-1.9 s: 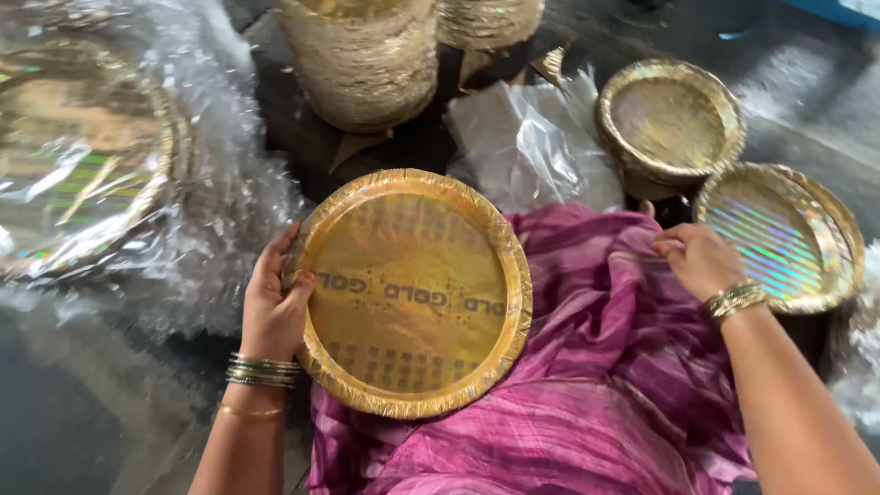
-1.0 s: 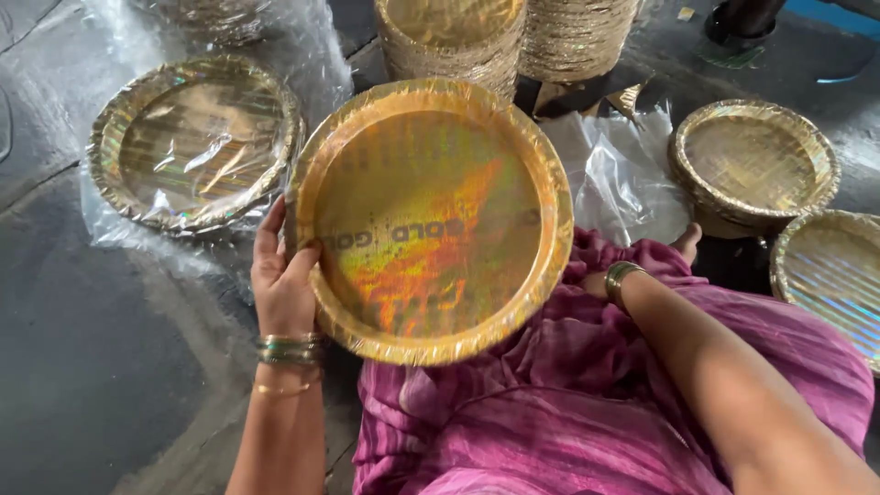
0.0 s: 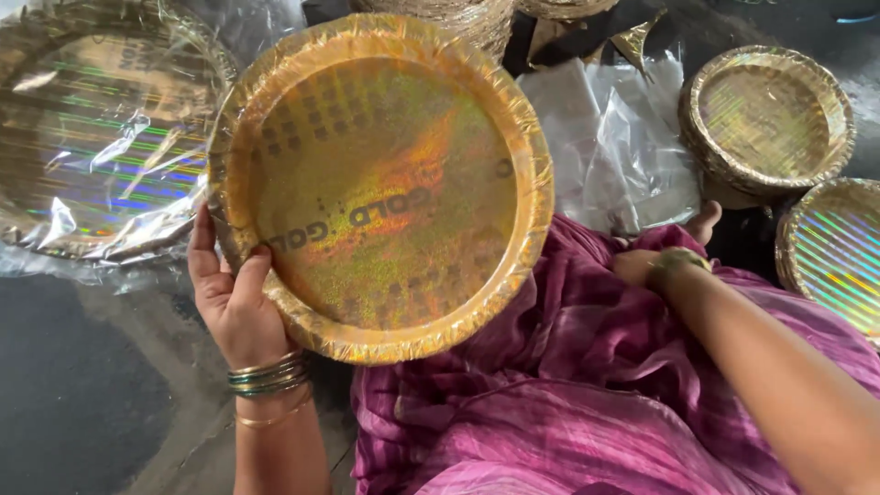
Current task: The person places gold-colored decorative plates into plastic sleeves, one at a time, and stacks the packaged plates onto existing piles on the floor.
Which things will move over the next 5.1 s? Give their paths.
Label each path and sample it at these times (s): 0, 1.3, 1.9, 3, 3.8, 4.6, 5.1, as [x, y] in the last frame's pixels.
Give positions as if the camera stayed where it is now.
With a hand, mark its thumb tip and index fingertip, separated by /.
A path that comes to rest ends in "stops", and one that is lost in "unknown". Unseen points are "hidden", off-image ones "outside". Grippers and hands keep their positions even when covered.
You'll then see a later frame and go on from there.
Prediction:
gold plate with GOLD print: [381, 188] [459, 274] [555, 234] stops
clear plastic sleeve: [619, 148] [619, 148] [626, 146] [727, 120] [647, 115] [682, 179] [718, 179]
left hand: [263, 254]/[207, 200] [347, 267]/[333, 228] [615, 110]/[620, 77] [707, 94]/[732, 87] outside [709, 151]/[699, 162] [691, 153]/[694, 148]
right hand: [611, 280]/[608, 276] [573, 230]/[568, 214] [677, 144]/[667, 134] [819, 103]/outside [578, 250]/[582, 237] [744, 144]/[720, 160] [777, 122]/[839, 77]

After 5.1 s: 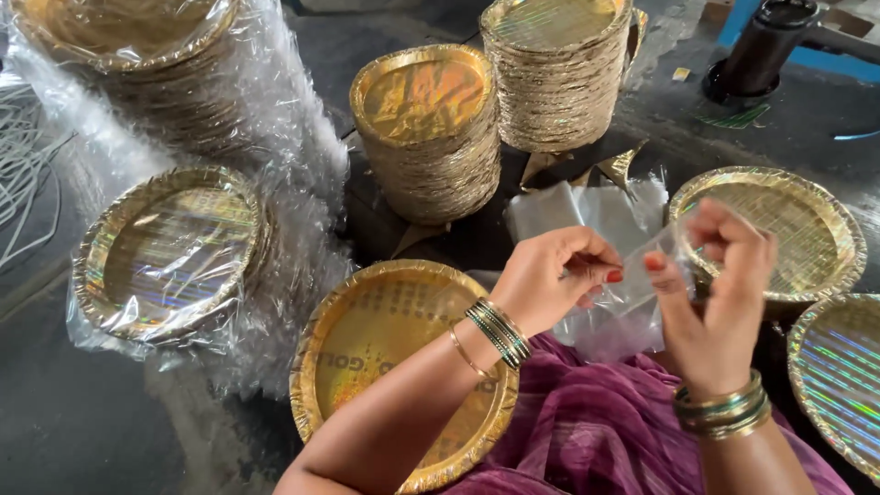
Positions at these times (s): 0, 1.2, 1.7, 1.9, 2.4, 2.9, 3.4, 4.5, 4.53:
gold plate with GOLD print: [392, 368] [392, 368] [392, 368] [392, 368] [392, 368] [392, 368] [392, 368] [381, 348] [380, 363]
clear plastic sleeve: [619, 296] [589, 302] [593, 290] [603, 280] [590, 248] [578, 267] [503, 82] [453, 330] [450, 346]
left hand: [606, 270]/[609, 266] [604, 304]/[577, 288] [568, 247]/[581, 231] [593, 257]/[594, 220] [383, 196]/[393, 192] [552, 233]/[557, 225] [376, 116]/[387, 77] [293, 380]/[325, 352] [291, 399]/[325, 371]
right hand: [658, 250]/[705, 215] [601, 302]/[620, 242] [639, 274]/[641, 268] [669, 278]/[645, 268] [716, 271]/[709, 207] [678, 316]/[654, 244] [659, 147]/[653, 119] [653, 351]/[647, 347] [652, 366]/[643, 357]

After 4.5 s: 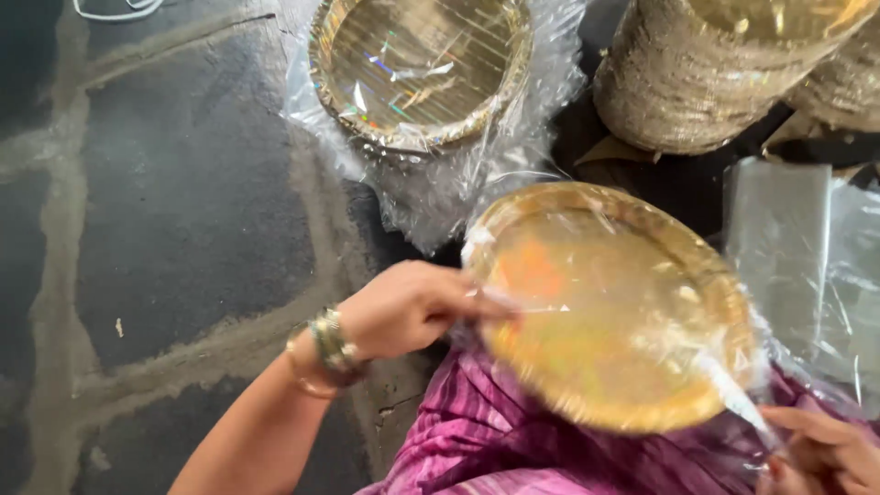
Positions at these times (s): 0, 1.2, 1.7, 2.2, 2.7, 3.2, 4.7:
gold plate with GOLD print: [613, 307] [642, 296] [409, 23] [402, 19] stops
clear plastic sleeve: [626, 309] [636, 285] [404, 33] [384, 34] stops
striped holographic gold plate: outside outside outside outside outside outside [630, 275]
clear plastic sleeve: hidden hidden hidden [818, 255] [841, 294] [798, 302] [847, 283]
left hand: [461, 284]/[521, 277] [536, 256]/[532, 236] [368, 88]/[325, 83] [582, 98]/[597, 34] [764, 302]/[781, 294] [740, 278]/[746, 288] [551, 206]/[550, 179]

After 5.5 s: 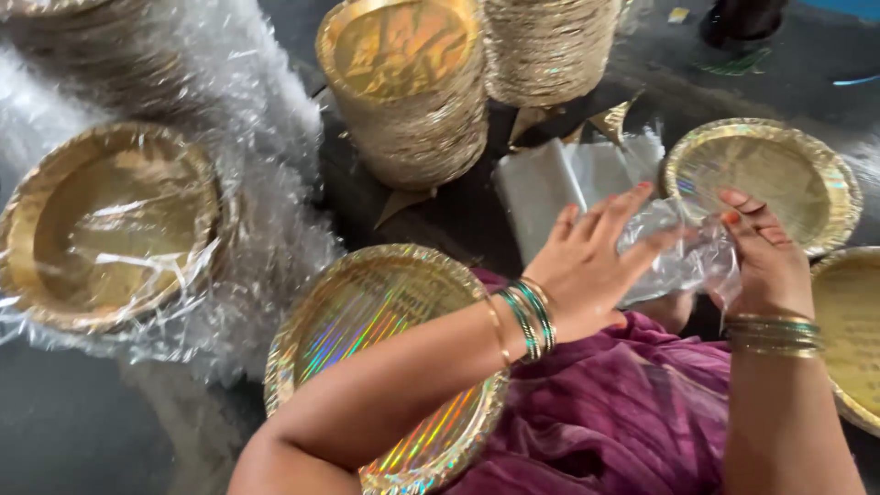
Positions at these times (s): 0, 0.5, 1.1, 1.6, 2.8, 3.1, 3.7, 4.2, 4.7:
clear plastic sleeve: [674, 254] [686, 262] [713, 228] [719, 252] [642, 321] [635, 317] [630, 266] [534, 225] [389, 226]
left hand: [622, 305]/[670, 227] [640, 222]/[649, 221] [571, 185]/[558, 181] [620, 265]/[609, 267] [628, 287]/[619, 279] [634, 312]/[600, 291] [600, 251]/[598, 199] [418, 196]/[413, 187] [342, 279]/[355, 251]
right hand: [730, 215]/[726, 198] [757, 244]/[771, 194] outside/[856, 217] outside [706, 247]/[716, 249] [638, 296]/[648, 246] [672, 273]/[647, 260] [667, 259]/[646, 224] [524, 264]/[531, 242]

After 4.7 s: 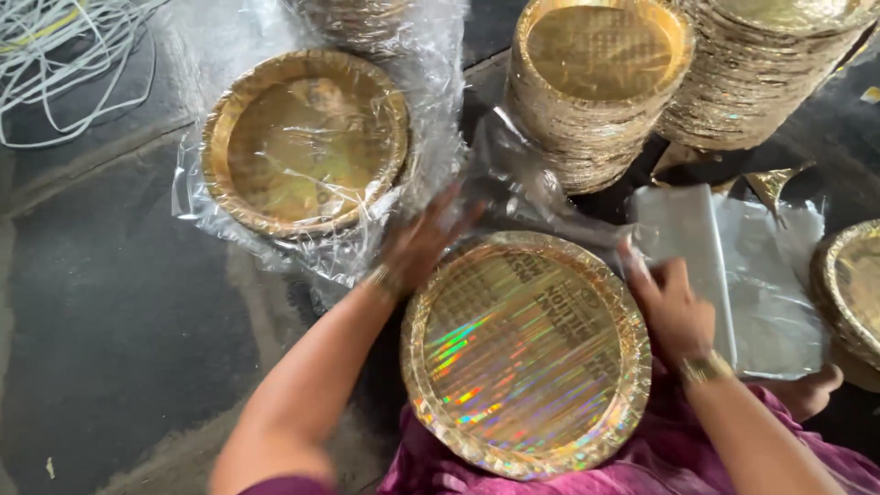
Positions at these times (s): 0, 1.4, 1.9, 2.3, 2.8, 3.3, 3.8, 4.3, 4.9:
striped holographic gold plate: [527, 353] [662, 370] [330, 105] [331, 127] stops
clear plastic sleeve: [529, 206] [659, 377] [342, 112] [319, 140] stops
holographic gold plate: [855, 282] [855, 282] [855, 282] [855, 282] outside outside [768, 294] [696, 328] [701, 338]
left hand: [450, 242]/[477, 219] [585, 320]/[587, 303] [283, 172]/[266, 170] [567, 186]/[578, 151] [667, 306]/[670, 296] [668, 258]/[676, 267] [648, 277]/[646, 283] [655, 277]/[659, 263] [658, 274]/[661, 262]

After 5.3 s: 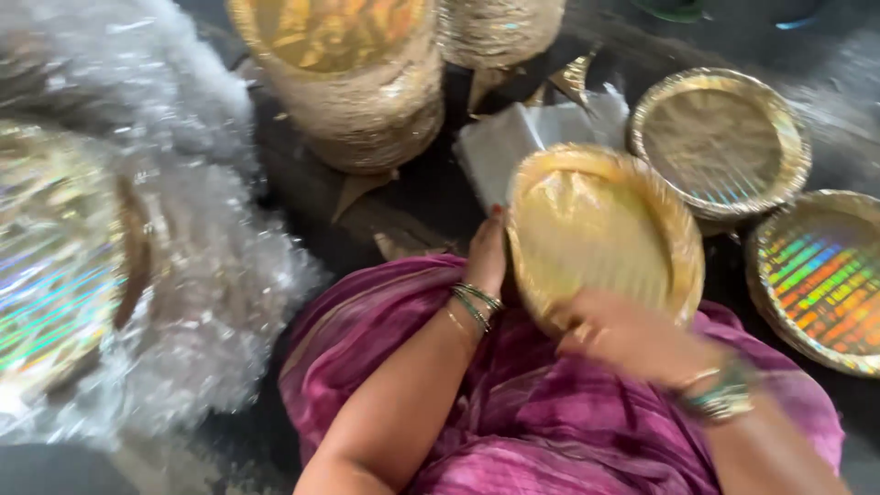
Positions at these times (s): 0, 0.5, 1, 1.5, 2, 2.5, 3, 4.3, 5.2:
gold plate with GOLD print: [605, 245] [404, 310] [370, 379] stops
clear plastic sleeve: [529, 140] [529, 140] [529, 140] [568, 184] [570, 177] [569, 184] [568, 183] [570, 204] [543, 219]
left hand: [501, 213]/[511, 216] [273, 309]/[266, 277] [526, 229]/[533, 195] [527, 193]/[535, 181] [533, 199]/[542, 187] [534, 198]/[536, 195] [597, 237]/[594, 185] [564, 200]/[569, 188] [594, 238]/[572, 237]
right hand: [567, 348]/[558, 317] [648, 256]/[639, 241] [550, 256]/[557, 244] [553, 263]/[565, 256] [565, 252]/[579, 244] [580, 229]/[583, 231] [635, 206]/[628, 214] [589, 232]/[607, 205] [588, 227]/[597, 203]

